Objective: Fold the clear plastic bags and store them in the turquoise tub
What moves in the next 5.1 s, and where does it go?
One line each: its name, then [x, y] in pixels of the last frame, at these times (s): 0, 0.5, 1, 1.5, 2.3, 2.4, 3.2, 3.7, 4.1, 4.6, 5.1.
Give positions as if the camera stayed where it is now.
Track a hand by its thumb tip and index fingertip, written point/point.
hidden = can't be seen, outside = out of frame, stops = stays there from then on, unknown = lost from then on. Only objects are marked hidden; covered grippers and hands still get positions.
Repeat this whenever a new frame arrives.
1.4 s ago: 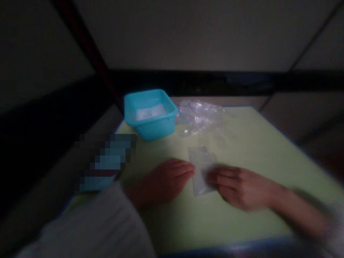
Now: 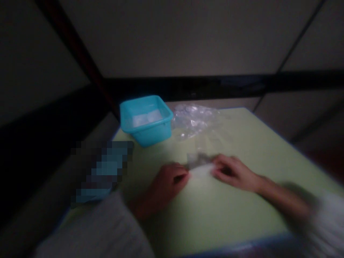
small folded clear plastic bag: [202, 168] [201, 163] [198, 165] [200, 165] [200, 165] [200, 165] [199, 165] [200, 164] [199, 161] [192, 160] [189, 159]
left hand: [188, 175]/[186, 186] [189, 172]/[187, 153] [187, 171]/[185, 149] [194, 178]/[197, 158] [202, 186]/[200, 162] [201, 186]/[200, 161] [197, 195]/[198, 163] [193, 191]/[194, 160] [189, 176]/[194, 160] [185, 164]/[187, 166] [179, 157]/[182, 163]
right hand: [213, 175]/[214, 172] [213, 160]/[214, 148] [203, 194]/[195, 159] [201, 192]/[196, 155] [200, 195]/[196, 158] [201, 194]/[196, 158] [207, 194]/[197, 158] [208, 175]/[209, 175] [210, 170]/[207, 173] [196, 160]/[200, 150] [190, 149]/[195, 140]

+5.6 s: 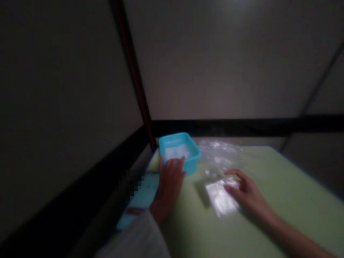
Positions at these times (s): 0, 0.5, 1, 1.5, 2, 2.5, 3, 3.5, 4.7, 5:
small folded clear plastic bag: [223, 196] [247, 181] [248, 196] [233, 197] [231, 196] [225, 197] [224, 197] [223, 202] [222, 202] [221, 199]
turquoise plastic tub: [180, 153] [194, 155] [234, 201] [235, 202] [235, 202] [235, 203] [235, 204] [236, 204] [236, 203] [234, 201]
left hand: [181, 169]/[184, 159] [187, 184]/[196, 181] [215, 251]/[226, 244] [218, 253]/[228, 244] [219, 255]/[229, 244] [219, 257]/[230, 248] [220, 257]/[232, 247] [221, 253]/[231, 247] [219, 252]/[230, 245] [216, 248]/[229, 241]
right hand: [223, 186]/[225, 175] [249, 169]/[249, 159] [254, 188]/[253, 173] [245, 193]/[235, 173] [242, 190]/[232, 171] [240, 195]/[227, 179] [232, 191]/[231, 198] [223, 194]/[214, 193] [226, 202]/[214, 190] [225, 204]/[216, 193]

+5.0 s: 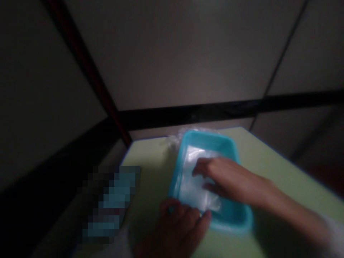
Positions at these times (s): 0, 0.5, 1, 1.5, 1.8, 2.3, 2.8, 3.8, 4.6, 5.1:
small folded clear plastic bag: [200, 182] [198, 179] [197, 180] [198, 179] [197, 179] [197, 179] [198, 180] [194, 166] [157, 147] [157, 145]
turquoise plastic tub: [210, 181] [210, 181] [209, 181] [210, 181] [210, 182] [209, 182] [210, 181] [198, 163] [157, 149] [156, 148]
left hand: [195, 230]/[208, 219] [195, 228]/[207, 217] [195, 228]/[208, 216] [194, 226]/[207, 216] [195, 227]/[207, 218] [195, 224]/[208, 216] [196, 225]/[208, 217] [190, 198]/[199, 193] [161, 161]/[162, 156] [159, 159]/[160, 153]
right hand: [204, 186]/[195, 177] [205, 187]/[207, 189] [213, 200]/[213, 204] [212, 199]/[211, 202] [212, 198]/[205, 204] [215, 202]/[199, 205] [216, 201]/[206, 204] [218, 168]/[209, 167] [211, 173]/[205, 165] [210, 184]/[206, 172]

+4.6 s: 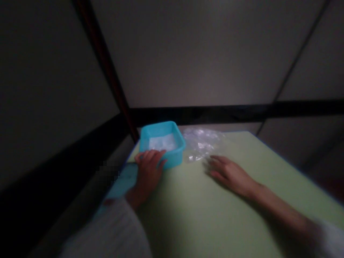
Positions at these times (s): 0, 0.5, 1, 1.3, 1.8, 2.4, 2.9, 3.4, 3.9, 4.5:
large clear plastic bag: [199, 150] [199, 150] [205, 156] [203, 157] [201, 156] [210, 177] [209, 181] [215, 193] [199, 209] [206, 208]
left hand: [165, 157]/[166, 153] [163, 155]/[164, 150] [178, 175]/[185, 172] [189, 188]/[194, 174] [191, 193]/[196, 179] [203, 220]/[213, 213] [197, 202]/[199, 208] [191, 181]/[187, 186] [185, 176]/[179, 176] [183, 174]/[182, 173]
right hand: [212, 174]/[207, 166] [210, 185]/[207, 173] [211, 190]/[208, 187] [211, 193]/[204, 185] [216, 168]/[211, 160] [223, 156]/[222, 154] [230, 194]/[224, 194] [234, 192]/[216, 189] [218, 166]/[208, 164] [216, 177]/[211, 167]

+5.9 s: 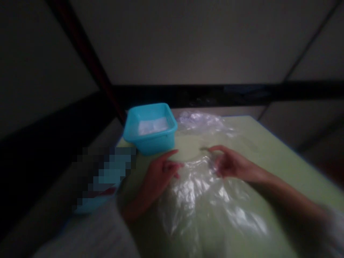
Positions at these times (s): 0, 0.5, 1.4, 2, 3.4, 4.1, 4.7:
large clear plastic bag: [204, 201] [201, 200] [200, 198] [204, 196] [200, 190] [198, 191] [197, 186]
left hand: [181, 165]/[179, 152] [189, 182]/[195, 166] [185, 186]/[185, 161] [214, 176]/[206, 155] [174, 173]/[174, 156] [183, 177]/[186, 160] [186, 190]/[192, 167]
right hand: [218, 175]/[210, 152] [205, 169]/[195, 158] [204, 172]/[197, 153] [207, 170]/[198, 154] [210, 170]/[204, 149] [210, 166]/[204, 147] [220, 206]/[202, 160]

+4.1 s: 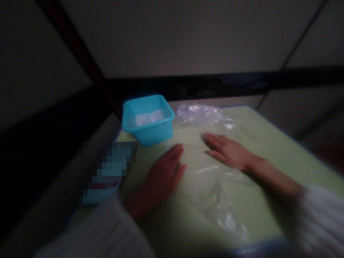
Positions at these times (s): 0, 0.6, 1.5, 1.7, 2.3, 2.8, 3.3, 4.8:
large clear plastic bag: [199, 179] [198, 174] stops
left hand: [184, 167]/[186, 151] [187, 179]/[191, 157] [220, 190]/[214, 159] [209, 186]/[205, 159] [181, 173]/[183, 153] [203, 208]/[204, 173] [198, 194]/[198, 194] [157, 166]/[163, 167]
right hand: [209, 155]/[203, 138] [219, 191]/[201, 149] [226, 200]/[208, 154] [226, 201]/[208, 154] [232, 196]/[211, 149] [216, 216]/[199, 163] [216, 214]/[199, 162] unknown

